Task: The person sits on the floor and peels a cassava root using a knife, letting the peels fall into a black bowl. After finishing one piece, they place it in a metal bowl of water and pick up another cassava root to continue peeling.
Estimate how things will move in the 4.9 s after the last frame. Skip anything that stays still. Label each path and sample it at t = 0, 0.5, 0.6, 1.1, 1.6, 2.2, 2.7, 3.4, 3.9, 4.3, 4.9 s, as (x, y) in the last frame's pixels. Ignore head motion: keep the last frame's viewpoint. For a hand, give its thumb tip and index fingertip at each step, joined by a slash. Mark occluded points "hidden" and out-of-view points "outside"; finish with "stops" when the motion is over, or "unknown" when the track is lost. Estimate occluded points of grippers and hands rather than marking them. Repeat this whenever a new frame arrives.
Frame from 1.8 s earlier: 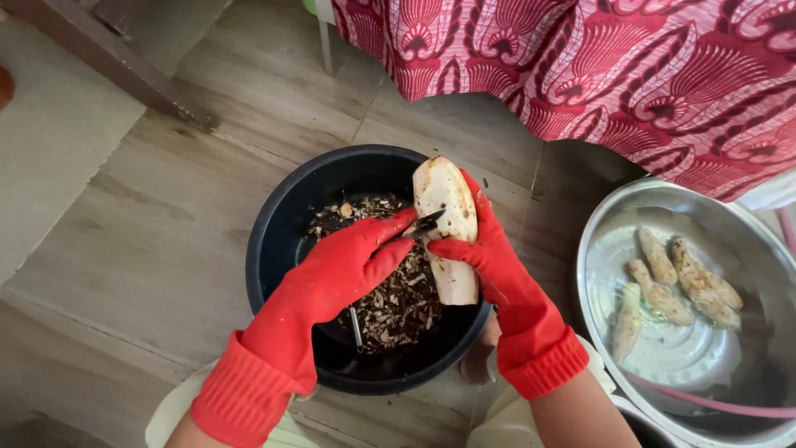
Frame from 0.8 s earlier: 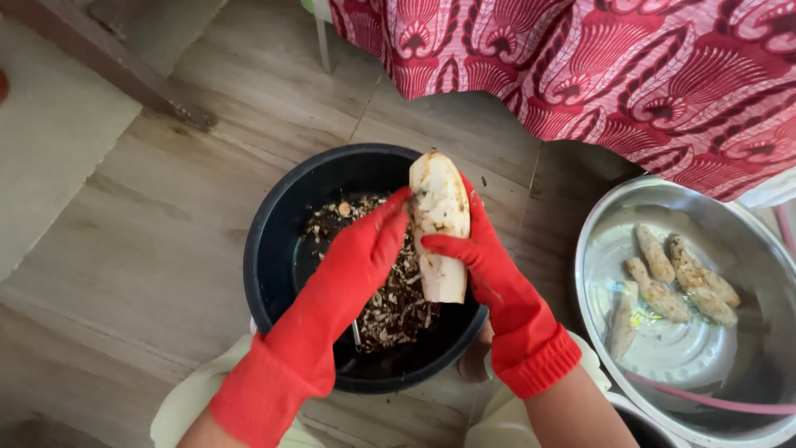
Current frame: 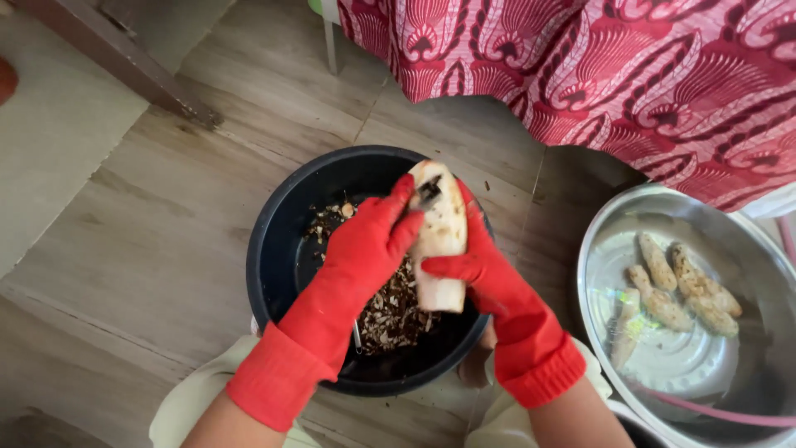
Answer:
large pale cassava root: (440, 236) (449, 232) (441, 236) (460, 239) (452, 254) (469, 243) (464, 256) (429, 262) (460, 241) (460, 236) (456, 236)
yellow-handled peeling knife: (423, 197) (427, 212) (418, 194) (430, 229) (416, 197) (438, 205) (426, 198) (384, 223) (430, 230) (425, 226) (417, 230)
left hand: (414, 219)/(410, 180) (422, 230)/(420, 198) (413, 213)/(406, 181) (429, 253)/(418, 198) (416, 215)/(404, 161) (432, 226)/(415, 164) (427, 210)/(420, 165) (417, 212)/(404, 218) (424, 252)/(428, 201) (423, 239)/(423, 200) (407, 243)/(416, 211)
right hand: (413, 263)/(452, 175) (429, 257)/(460, 176) (429, 258)/(454, 187) (482, 217)/(433, 212) (473, 237)/(427, 237) (497, 215)/(437, 235) (495, 224)/(425, 245) (427, 201)/(402, 234) (462, 235)/(471, 187) (443, 232)/(469, 176) (440, 237)/(466, 179)

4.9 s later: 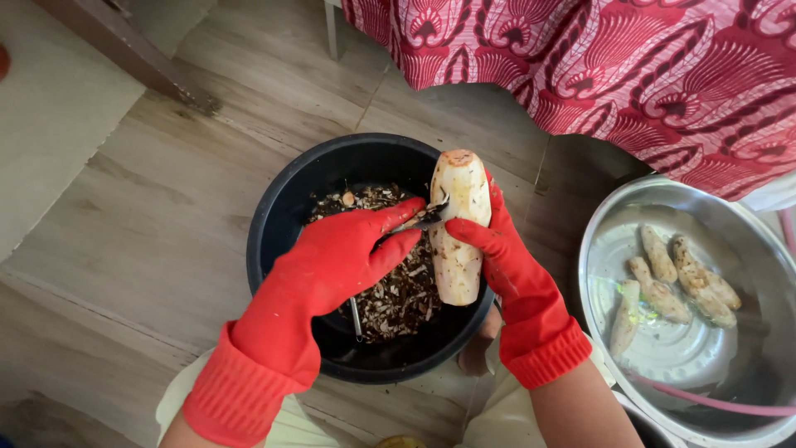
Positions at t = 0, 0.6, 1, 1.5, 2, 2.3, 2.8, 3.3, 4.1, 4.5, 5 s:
large pale cassava root: (459, 227) (460, 224) (459, 225) (465, 242) (465, 245) (468, 244) (469, 245) (465, 244) (494, 210) (482, 216) (493, 207)
yellow-handled peeling knife: (420, 220) (429, 215) (431, 205) (413, 228) (419, 216) (416, 217) (416, 213) (415, 207) (463, 257) (459, 191) (474, 240)
left hand: (410, 233)/(419, 200) (427, 231)/(423, 202) (416, 220)/(422, 201) (408, 235)/(425, 200) (416, 228)/(427, 193) (406, 230)/(417, 192) (405, 225)/(422, 186) (411, 220)/(423, 189) (461, 273)/(467, 228) (461, 202)/(450, 171) (470, 260)/(468, 209)
right hand: (443, 228)/(470, 169) (436, 226)/(470, 161) (457, 218)/(479, 173) (457, 238)/(462, 185) (462, 231)/(456, 189) (470, 224)/(461, 182) (460, 231)/(460, 185) (460, 222)/(455, 188) (538, 173)/(461, 188) (505, 183)/(450, 181) (534, 174)/(460, 181)

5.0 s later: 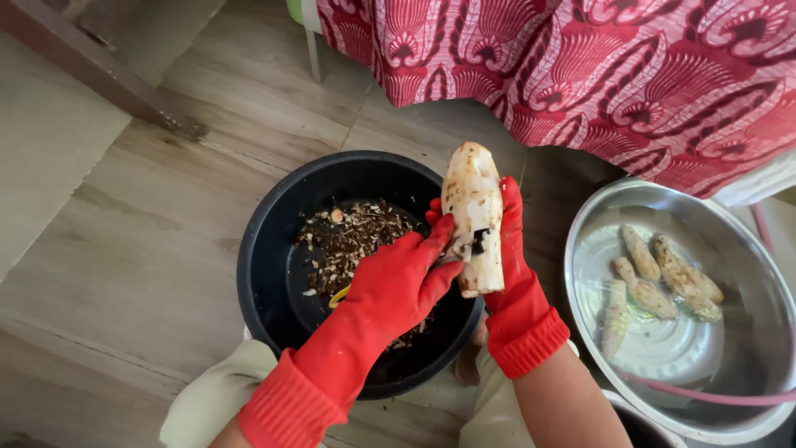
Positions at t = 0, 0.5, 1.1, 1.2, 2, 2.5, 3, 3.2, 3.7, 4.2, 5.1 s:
large pale cassava root: (474, 218) (447, 226) (457, 227) (449, 238) (466, 221) (462, 219) (457, 227) (467, 227) (470, 224) (469, 230) (475, 226)
yellow-handled peeling knife: (456, 250) (411, 193) (433, 259) (427, 229) (449, 246) (450, 230) (429, 225) (434, 242) (441, 231) (431, 246) (433, 248)
left hand: (453, 269)/(449, 220) (413, 201)/(411, 209) (435, 277)/(426, 228) (428, 245)/(413, 207) (456, 262)/(435, 220) (457, 243)/(432, 213) (432, 242)/(422, 202) (435, 261)/(431, 223) (443, 245)/(440, 201) (426, 265)/(435, 230) (431, 265)/(438, 232)
right hand: (510, 184)/(441, 194) (473, 189)/(425, 194) (485, 196)/(430, 202) (471, 202)/(419, 206) (498, 189)/(436, 201) (486, 184)/(438, 194) (482, 188)/(432, 190) (487, 186)/(450, 196) (503, 191)/(445, 199) (504, 192)/(444, 208) (511, 186)/(445, 198)

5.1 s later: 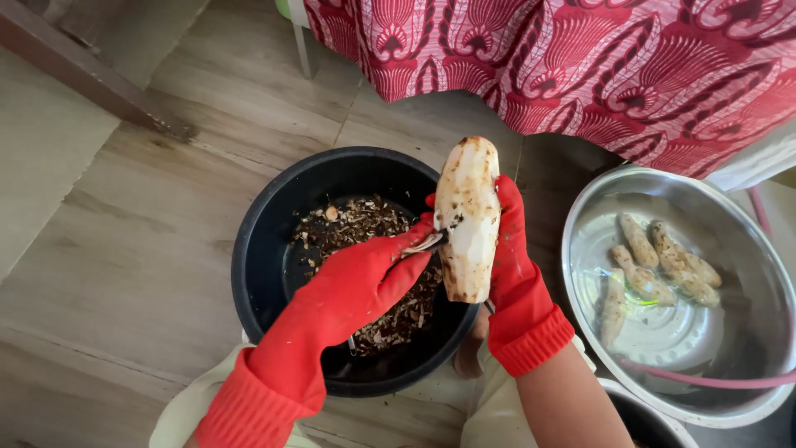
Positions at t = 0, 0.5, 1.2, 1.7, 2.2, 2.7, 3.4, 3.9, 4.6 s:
large pale cassava root: (469, 219) (473, 214) (469, 217) (463, 226) (452, 239) (466, 214) (488, 199) (482, 203) (492, 207)
yellow-handled peeling knife: (425, 244) (436, 241) (429, 239) (414, 246) (304, 244) (396, 256) (419, 300) (420, 296) (433, 245)
left hand: (423, 261)/(430, 227) (438, 260)/(437, 223) (423, 258)/(433, 221) (407, 250)/(428, 219) (389, 241)/(409, 233) (407, 263)/(407, 223) (427, 246)/(458, 255) (424, 236)/(449, 269) (434, 266)/(435, 225)
right hand: (504, 177)/(437, 191) (506, 184)/(446, 189) (503, 182)/(440, 195) (474, 182)/(439, 196) (447, 196)/(430, 215) (493, 177)/(440, 189) (518, 196)/(470, 169) (487, 217)/(502, 152) (546, 176)/(481, 148)

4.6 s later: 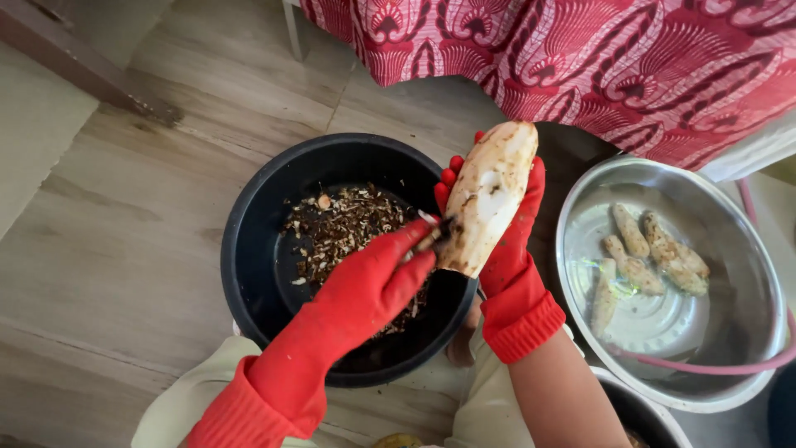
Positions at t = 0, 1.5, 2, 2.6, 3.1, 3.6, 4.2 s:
yellow-handled peeling knife: (430, 238) (455, 235) (455, 261) (468, 233) (468, 271) (470, 247) (454, 262)
left hand: (431, 260)/(431, 218) (451, 259)/(452, 222) (453, 285)/(449, 230) (472, 256)/(451, 232) (470, 294)/(459, 245) (478, 274)/(476, 229) (452, 278)/(461, 241)
right hand: (543, 167)/(477, 139) (568, 178)/(485, 148) (544, 171)/(486, 139) (532, 174)/(466, 151) (530, 165)/(468, 147) (525, 171)/(481, 147) (548, 161)/(481, 141)

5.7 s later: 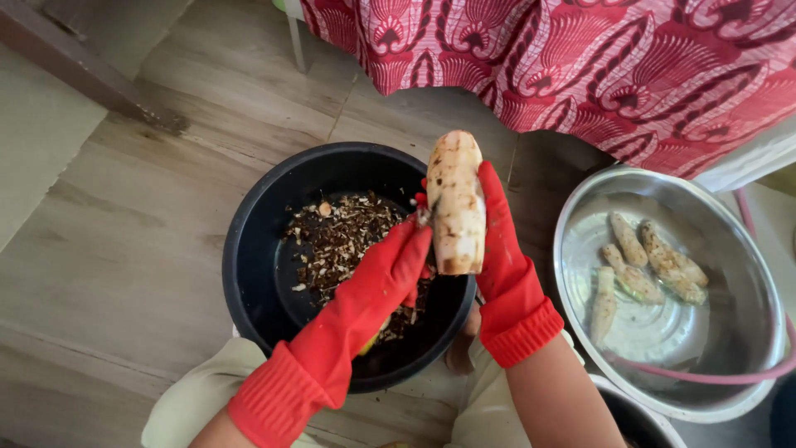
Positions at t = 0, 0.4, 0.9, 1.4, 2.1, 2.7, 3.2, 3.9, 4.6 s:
large pale cassava root: (456, 203) (463, 201) (446, 210) (449, 221) (469, 212) (467, 212) (466, 208) (453, 219) (431, 240)
yellow-handled peeling knife: (424, 217) (445, 258) (422, 213) (417, 203) (430, 227) (430, 227) (435, 210) (413, 177) (396, 186)
left hand: (425, 231)/(429, 222) (441, 280)/(433, 234) (429, 220)/(415, 190) (425, 217)/(416, 181) (432, 248)/(427, 205) (428, 253)/(427, 227) (443, 225)/(439, 209) (415, 188)/(419, 182) (401, 204)/(390, 169)
right hand: (491, 176)/(437, 173) (494, 170)/(439, 177) (462, 182)/(415, 178) (477, 179)/(421, 181) (496, 182)/(440, 179) (505, 183)/(445, 178) (494, 183)/(440, 172) (483, 183)/(434, 177) (411, 244)/(426, 177)

